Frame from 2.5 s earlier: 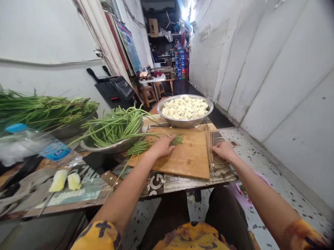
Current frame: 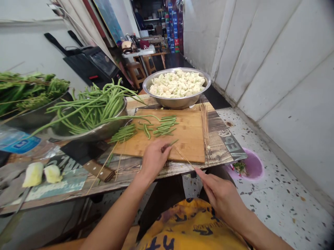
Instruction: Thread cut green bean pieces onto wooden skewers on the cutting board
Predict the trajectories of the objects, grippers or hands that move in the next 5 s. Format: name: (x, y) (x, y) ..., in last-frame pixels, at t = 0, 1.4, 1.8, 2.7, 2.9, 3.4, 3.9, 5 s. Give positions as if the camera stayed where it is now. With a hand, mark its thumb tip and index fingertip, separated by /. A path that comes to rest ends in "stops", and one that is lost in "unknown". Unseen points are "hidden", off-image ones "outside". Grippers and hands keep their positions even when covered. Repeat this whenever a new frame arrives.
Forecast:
thin wooden skewer: (188, 162) (186, 163) (186, 164) (185, 162) (179, 154) (183, 154) (187, 161) (184, 161)
cut green bean piece: (172, 144) (173, 145) (174, 145) (173, 144) (175, 146) (182, 153) (187, 161) (183, 162)
left hand: (170, 147)/(171, 146) (169, 148)/(170, 150) (169, 148)/(171, 150) (170, 148)/(172, 150) (172, 149)/(174, 152) (166, 131)/(168, 132) (169, 146)/(170, 147) (168, 145)/(172, 146)
right hand: (206, 183)/(194, 169) (205, 183)/(193, 171) (205, 183)/(192, 171) (196, 175)/(184, 167) (185, 163)/(178, 157) (194, 168)/(186, 159) (202, 181)/(191, 168) (201, 181)/(188, 167)

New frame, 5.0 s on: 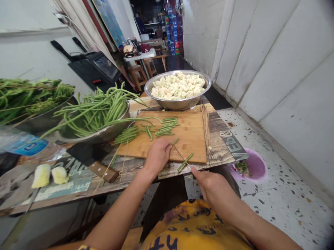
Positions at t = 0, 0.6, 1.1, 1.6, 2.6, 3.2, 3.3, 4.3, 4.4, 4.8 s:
thin wooden skewer: (186, 162) (179, 151) (184, 155) (190, 160) (189, 160) (188, 160) (187, 159) (178, 146) (178, 146) (185, 154)
cut green bean piece: (185, 162) (176, 148) (182, 153) (189, 158) (189, 159) (187, 160) (187, 159) (178, 143) (177, 144) (184, 153)
cut green bean piece: (174, 143) (174, 142) (180, 151) (187, 157) (187, 158) (186, 158) (185, 157) (176, 142) (176, 143) (183, 151)
cut green bean piece: hidden hidden (169, 134) (178, 141) (177, 141) (177, 141) (176, 141) (175, 140) (175, 141) (182, 150)
left hand: (170, 146)/(174, 147) (170, 146)/(173, 148) (164, 135)/(166, 134) (174, 143)/(174, 145) (173, 142)/(174, 145) (173, 142)/(174, 146) (172, 142)/(173, 146) (172, 142)/(174, 145) (169, 140)/(172, 143) (159, 132)/(160, 133)
right hand: (203, 181)/(191, 168) (187, 161)/(181, 156) (194, 167)/(187, 159) (204, 177)/(194, 164) (205, 180)/(194, 166) (203, 179)/(192, 166) (203, 180)/(191, 165) (187, 155)/(181, 149) (188, 156)/(182, 149) (197, 168)/(189, 158)

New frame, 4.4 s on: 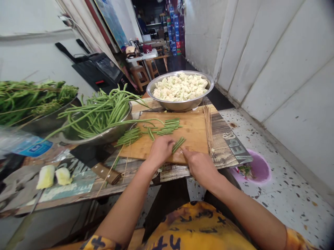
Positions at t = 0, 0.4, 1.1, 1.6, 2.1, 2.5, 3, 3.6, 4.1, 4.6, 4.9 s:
thin wooden skewer: (181, 148) (188, 156) (192, 159) (193, 161) (193, 162) (196, 163) (196, 164) (196, 164) (193, 162) (186, 151) (186, 151)
cut green bean piece: (180, 146) (187, 155) (192, 158) (193, 161) (193, 161) (196, 163) (195, 164) (195, 163) (193, 161) (184, 148) (185, 150)
cut green bean piece: (178, 144) (186, 153) (190, 157) (191, 159) (191, 160) (194, 160) (194, 162) (193, 162) (192, 159) (183, 147) (184, 149)
cut green bean piece: (177, 142) (184, 152) (189, 155) (190, 157) (190, 158) (192, 159) (193, 160) (192, 160) (190, 157) (182, 146) (183, 147)
left hand: (171, 142)/(175, 145) (161, 134)/(162, 134) (176, 144)/(177, 145) (176, 145)/(177, 145) (178, 147)/(179, 147) (178, 148)/(179, 147) (179, 146)/(180, 147) (178, 146)/(180, 148) (179, 146)/(179, 150) (178, 147)/(180, 150) (162, 134)/(165, 131)
right hand: (190, 159)/(184, 151) (199, 171)/(191, 161) (205, 177)/(196, 165) (208, 181)/(198, 167) (209, 180)/(197, 167) (212, 182)/(201, 168) (212, 185)/(200, 171) (212, 184)/(200, 170) (210, 183)/(198, 168) (196, 164)/(189, 154) (197, 167)/(190, 156)

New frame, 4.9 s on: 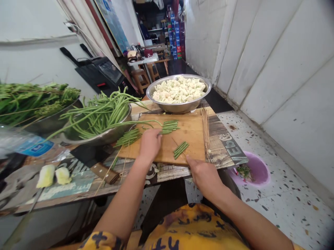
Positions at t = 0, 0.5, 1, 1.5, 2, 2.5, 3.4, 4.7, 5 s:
thin wooden skewer: (183, 152) (187, 156) (190, 161) (189, 162) stops
cut green bean piece: (182, 151) (186, 155) (190, 161) (189, 162) stops
cut green bean piece: (181, 150) (185, 153) (189, 159) (188, 160) stops
cut green bean piece: (180, 149) (184, 152) (188, 158) (187, 158) stops
cut green bean piece: (179, 147) (183, 150) (187, 156) (186, 157) stops
left hand: (161, 136)/(163, 133) (165, 136)/(166, 137) (175, 146)/(176, 147) (174, 145)/(175, 147) stops
right hand: (194, 168)/(187, 157) (198, 170)/(191, 162) (205, 180)/(195, 167) (204, 180)/(194, 168) stops

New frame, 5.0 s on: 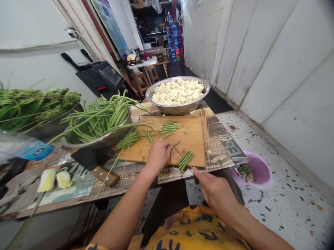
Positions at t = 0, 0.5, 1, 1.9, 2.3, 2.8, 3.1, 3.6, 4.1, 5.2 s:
thin wooden skewer: (187, 163) (187, 163) (187, 163) (187, 163) (186, 163) (178, 153) (179, 154) (187, 156) (184, 158) (184, 159)
cut green bean piece: (187, 162) (187, 162) (186, 163) (187, 163) (185, 162) (177, 151) (178, 152) (186, 155) (183, 158) (184, 158)
cut green bean piece: (186, 161) (185, 161) (185, 161) (186, 161) (184, 161) (176, 149) (177, 151) (185, 154) (182, 156) (183, 157)
cut green bean piece: (185, 160) (184, 160) (184, 159) (184, 159) (183, 159) (176, 148) (176, 150) (184, 152) (181, 155) (181, 155)
cut green bean piece: (184, 158) (183, 158) (183, 158) (183, 158) (182, 158) (175, 147) (175, 148) (183, 151) (180, 153) (180, 154)
cut green bean piece: (175, 144) (175, 144) (175, 144) (175, 144) (175, 144) (174, 145) (174, 147) (182, 150) (179, 152) (179, 153)
left hand: (171, 146)/(173, 148) (171, 146)/(173, 148) (171, 146)/(173, 148) (171, 146)/(173, 148) (171, 146)/(172, 148) (171, 146)/(173, 149) (162, 139)/(166, 139) (166, 138)/(168, 139) (169, 142)/(169, 143) (169, 143)/(170, 144)
right hand: (203, 181)/(193, 169) (203, 181)/(192, 169) (203, 182)/(192, 169) (203, 182)/(192, 169) (200, 180)/(190, 168) (189, 166)/(182, 156) (191, 169)/(184, 158) (199, 173)/(191, 162) (196, 174)/(188, 163) (196, 176)/(188, 165)

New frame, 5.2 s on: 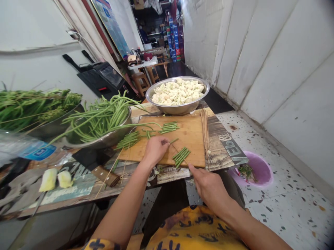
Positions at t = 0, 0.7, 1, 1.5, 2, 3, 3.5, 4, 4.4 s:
thin wooden skewer: (184, 159) (182, 158) (182, 157) (177, 149) (185, 155) (184, 159) stops
cut green bean piece: (183, 158) (181, 158) (181, 157) (176, 148) (184, 155) (184, 159) stops
cut green bean piece: (182, 157) (180, 156) (180, 155) (175, 147) (183, 153) (183, 157) stops
cut green bean piece: (181, 156) (179, 155) (179, 154) (174, 145) (182, 152) (181, 156) stops
cut green bean piece: (180, 154) (178, 153) (178, 153) (174, 144) (181, 150) (180, 154) stops
cut green bean piece: (179, 153) (177, 152) (177, 151) (172, 143) (180, 149) (179, 153) stops
cut green bean piece: (173, 142) (172, 141) (172, 141) (172, 141) (179, 147) (178, 152) stops
left hand: (168, 143)/(170, 144) (168, 143)/(171, 144) (168, 143)/(170, 144) (168, 144)/(171, 145) (164, 133)/(165, 133) (169, 143)/(170, 144) stops
right hand: (196, 176)/(188, 165) (194, 173)/(186, 163) (194, 173)/(186, 163) (187, 161)/(180, 152) (196, 170)/(189, 161) (197, 175)/(189, 164) stops

